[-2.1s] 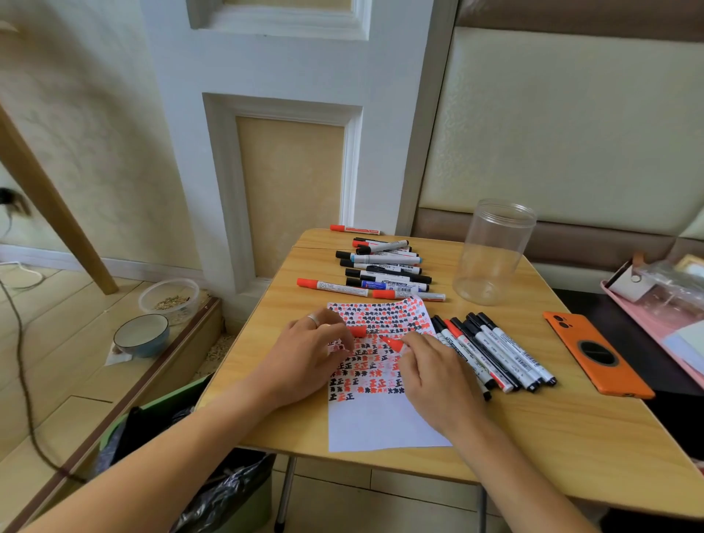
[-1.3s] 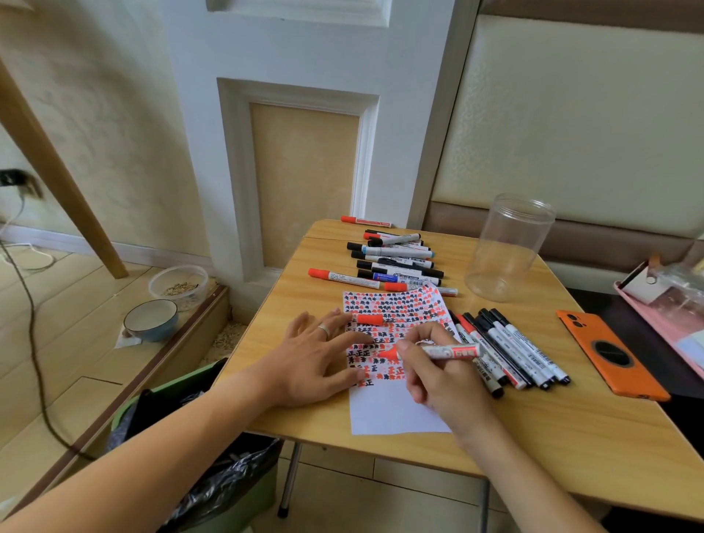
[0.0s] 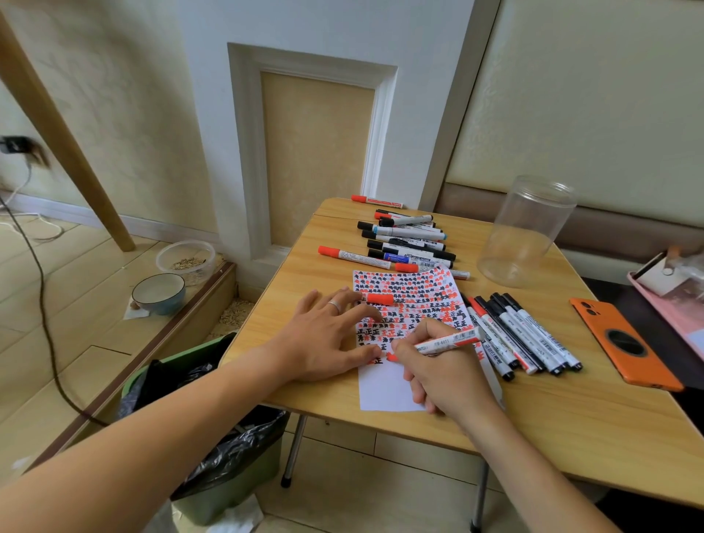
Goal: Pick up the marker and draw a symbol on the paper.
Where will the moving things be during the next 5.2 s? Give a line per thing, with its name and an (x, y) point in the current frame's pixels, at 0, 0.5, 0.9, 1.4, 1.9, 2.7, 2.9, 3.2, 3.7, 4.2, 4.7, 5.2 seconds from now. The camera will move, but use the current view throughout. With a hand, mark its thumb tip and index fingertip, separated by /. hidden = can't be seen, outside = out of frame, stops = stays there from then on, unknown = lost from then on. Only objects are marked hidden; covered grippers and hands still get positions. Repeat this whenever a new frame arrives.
red-and-white marker: (436, 345) (437, 345) (437, 345) (434, 346) (441, 336) (461, 319) (460, 320) (453, 319) (408, 315) (414, 319) (385, 324) (217, 307)
red marker cap: (380, 298) (380, 298) (380, 298) (380, 298) (380, 298) (387, 312) (392, 315) (401, 322) (374, 309) (377, 316) (347, 324) hidden
left hand: (379, 344)/(381, 314) (380, 345)/(381, 314) (380, 345)/(382, 314) (380, 344)/(382, 315) (378, 343)/(380, 315) (388, 311)/(392, 303) (389, 315)/(396, 307) (409, 326)/(415, 318) (396, 315)/(396, 307) (412, 322)/(414, 313) (374, 327)/(379, 311) (212, 317)/(201, 314)
right hand: (397, 338)/(407, 351) (397, 339)/(408, 352) (396, 338)/(407, 351) (393, 341)/(406, 355) (399, 335)/(408, 349) (423, 309)/(425, 317) (428, 307)/(425, 317) (420, 311)/(428, 322) (436, 303)/(430, 312) (423, 309)/(429, 328) (394, 323)/(401, 313) (377, 319)/(376, 297)

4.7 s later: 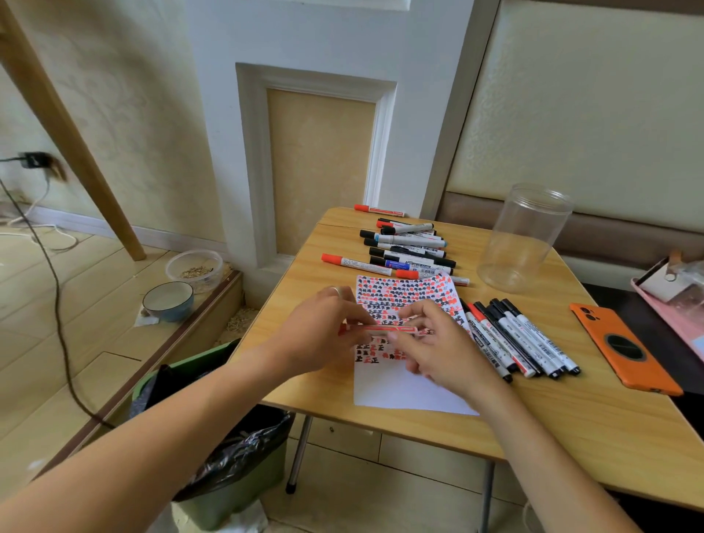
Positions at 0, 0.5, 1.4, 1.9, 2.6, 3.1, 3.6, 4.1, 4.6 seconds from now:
red-and-white marker: (383, 329) (222, 313) hidden hidden hidden hidden hidden hidden hidden
white-barreled red marker: (357, 265) (357, 265) (357, 265) (357, 265) (347, 245) (395, 321) (406, 330) (427, 340) (428, 339)
red marker cap: (331, 258) (331, 258) (331, 258) (331, 258) (325, 239) (374, 319) (369, 310) (365, 302) (375, 310)
left hand: (373, 332)/(377, 316) (218, 323)/(207, 320) (273, 276)/(281, 262) (364, 319)/(363, 298) (357, 312)/(355, 300) (379, 314)/(381, 311) (395, 316)/(380, 330) (376, 305)/(375, 300) (386, 315)/(384, 301)
right hand: (392, 327)/(399, 317) (376, 324)/(376, 303) (369, 325)/(370, 306) (381, 265)/(378, 267) (358, 252)/(359, 247) (382, 325)/(377, 316) (391, 331)/(397, 330) (408, 336)/(421, 337) (413, 339)/(422, 330)

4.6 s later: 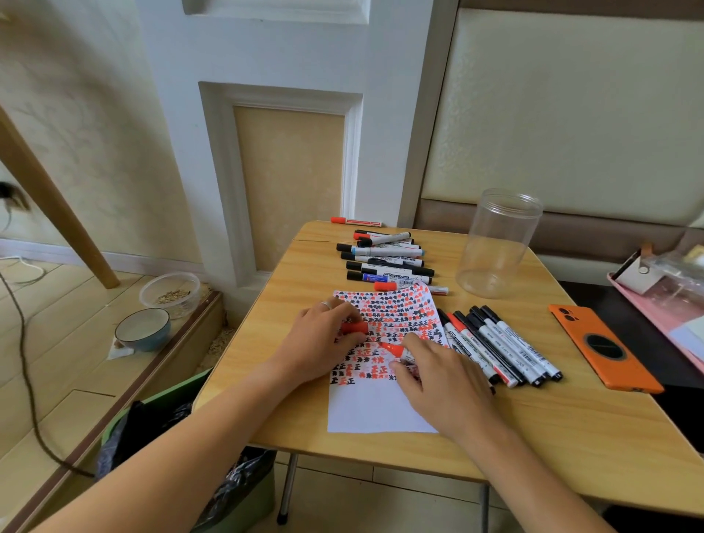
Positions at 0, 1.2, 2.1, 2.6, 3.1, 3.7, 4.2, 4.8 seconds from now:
white-barreled red marker: (408, 355) (394, 329) (430, 338) (423, 353) (413, 362) stops
red marker cap: (354, 327) (367, 346) (373, 336) stops
left hand: (365, 333)/(363, 318) (356, 364)/(355, 322) (356, 356)/(372, 344) (357, 363)/(371, 343) (354, 365)/(371, 337) stops
right hand: (392, 357)/(402, 346) (386, 332)/(388, 320) (402, 329)/(404, 330) (378, 346)/(390, 358) (374, 357)/(390, 372) stops

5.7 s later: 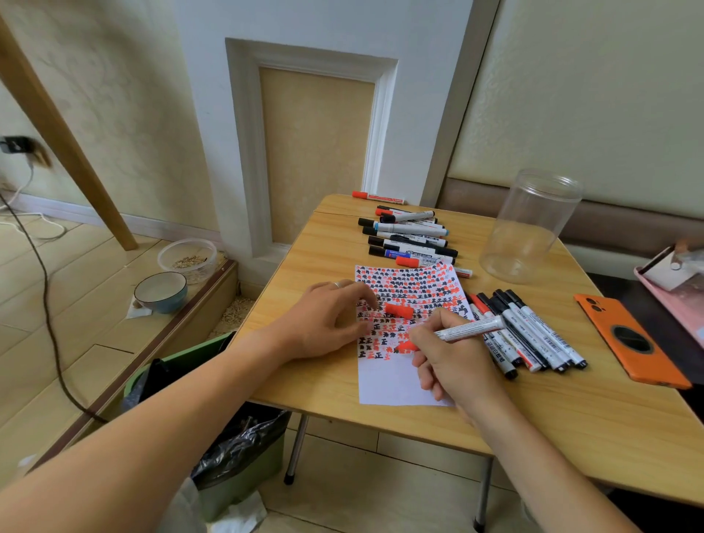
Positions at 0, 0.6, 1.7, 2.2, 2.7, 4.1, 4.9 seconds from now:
white-barreled red marker: (454, 333) (504, 317) (431, 312) (426, 321) (430, 324) (534, 306) (539, 302)
red marker cap: (399, 311) (392, 315) (361, 310) (364, 314) (364, 312) (481, 292) (488, 293)
left hand: (373, 320)/(379, 302) (393, 314)/(399, 305) (381, 315)/(383, 308) (400, 324)/(401, 319) (398, 321)/(396, 320) (390, 327)/(391, 306) (381, 325)/(385, 305)
right hand: (411, 330)/(421, 342) (428, 315)/(431, 328) (431, 305)/(424, 317) (406, 320)/(406, 334) (405, 322)/(405, 334) (473, 323)/(485, 314) (474, 324)/(487, 312)

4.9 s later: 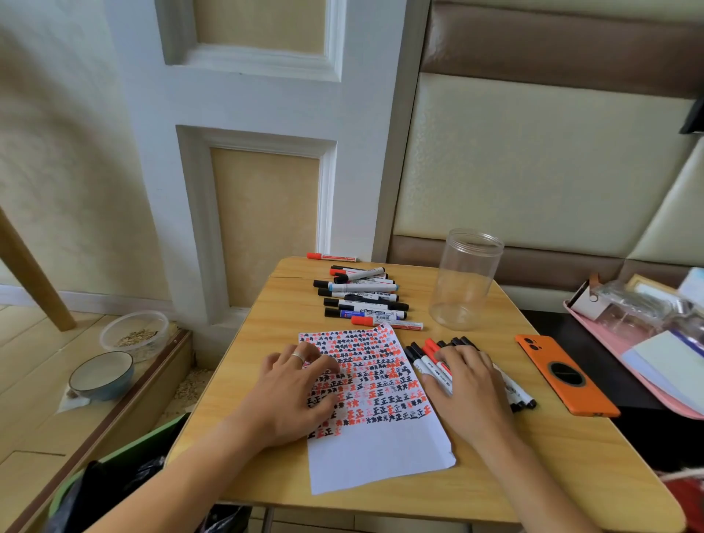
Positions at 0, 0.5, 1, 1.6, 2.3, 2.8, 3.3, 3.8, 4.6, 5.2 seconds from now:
red marker with bold logo: (387, 323) (387, 323) (387, 321) (361, 376) (373, 388) (381, 381) (394, 386) (400, 379) (397, 392) (397, 396)
red marker cap: (362, 321) (362, 321) (363, 319) (331, 372) (357, 384) (351, 372) (343, 361) (341, 339) stops
white marker with black cap: (505, 377) (516, 371) (520, 364) stops
left hand: (339, 392)/(342, 368) (346, 389)/(347, 366) (346, 386)/(346, 365) (344, 376)/(344, 348) (364, 376)/(354, 391) (353, 363)/(347, 378) (353, 361)/(354, 348) (329, 399)/(340, 364) (335, 400)/(338, 369) (341, 405)/(338, 370)
right hand: (429, 377)/(439, 363) (424, 336)/(425, 332) (405, 319)/(399, 317) (388, 380)/(381, 376) (361, 394)/(366, 389) (366, 381)/(362, 365) (374, 380)/(385, 374) (397, 374)/(385, 356) (371, 387)/(372, 388) (359, 396)/(374, 408)

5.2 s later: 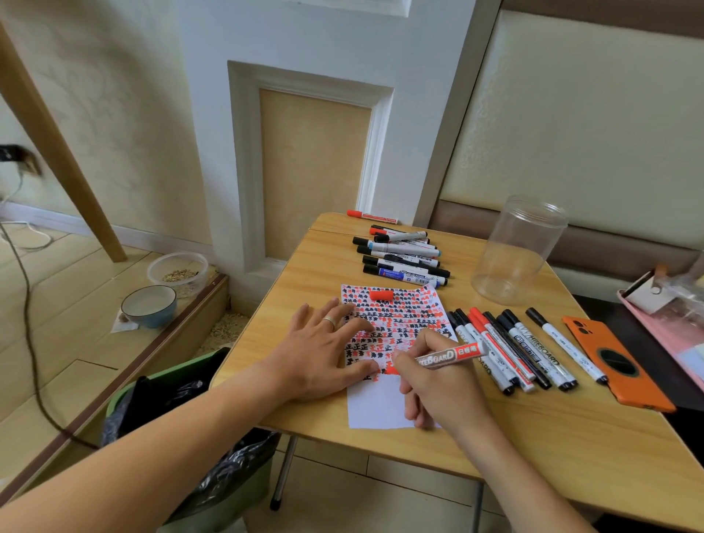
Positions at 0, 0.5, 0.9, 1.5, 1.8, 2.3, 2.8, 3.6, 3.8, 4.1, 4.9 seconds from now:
red marker with bold logo: (437, 357) (430, 357) (431, 356) (432, 357) (434, 357) (431, 358) (433, 358) (451, 347) (451, 347) (451, 347) (467, 341)
red marker cap: (381, 295) (381, 295) (381, 295) (381, 295) (381, 295) (381, 295) (381, 295) (381, 295) (381, 293) (387, 305) (420, 347)
left hand: (376, 359)/(374, 326) (375, 362)/(373, 326) (376, 362)/(372, 326) (376, 361)/(372, 325) (375, 361)/(372, 326) (374, 361)/(373, 325) (375, 360)/(373, 326) (385, 315)/(381, 287) (380, 302)/(381, 279) (383, 305)/(384, 298) (404, 346)/(415, 337)
right hand: (396, 352)/(411, 365) (391, 354)/(406, 369) (393, 356)/(408, 368) (392, 356)/(406, 368) (393, 357)/(407, 369) (389, 356)/(403, 371) (391, 357)/(405, 370) (410, 336)/(422, 354) (411, 336)/(421, 353) (412, 336)/(421, 351) (431, 312)/(417, 337)

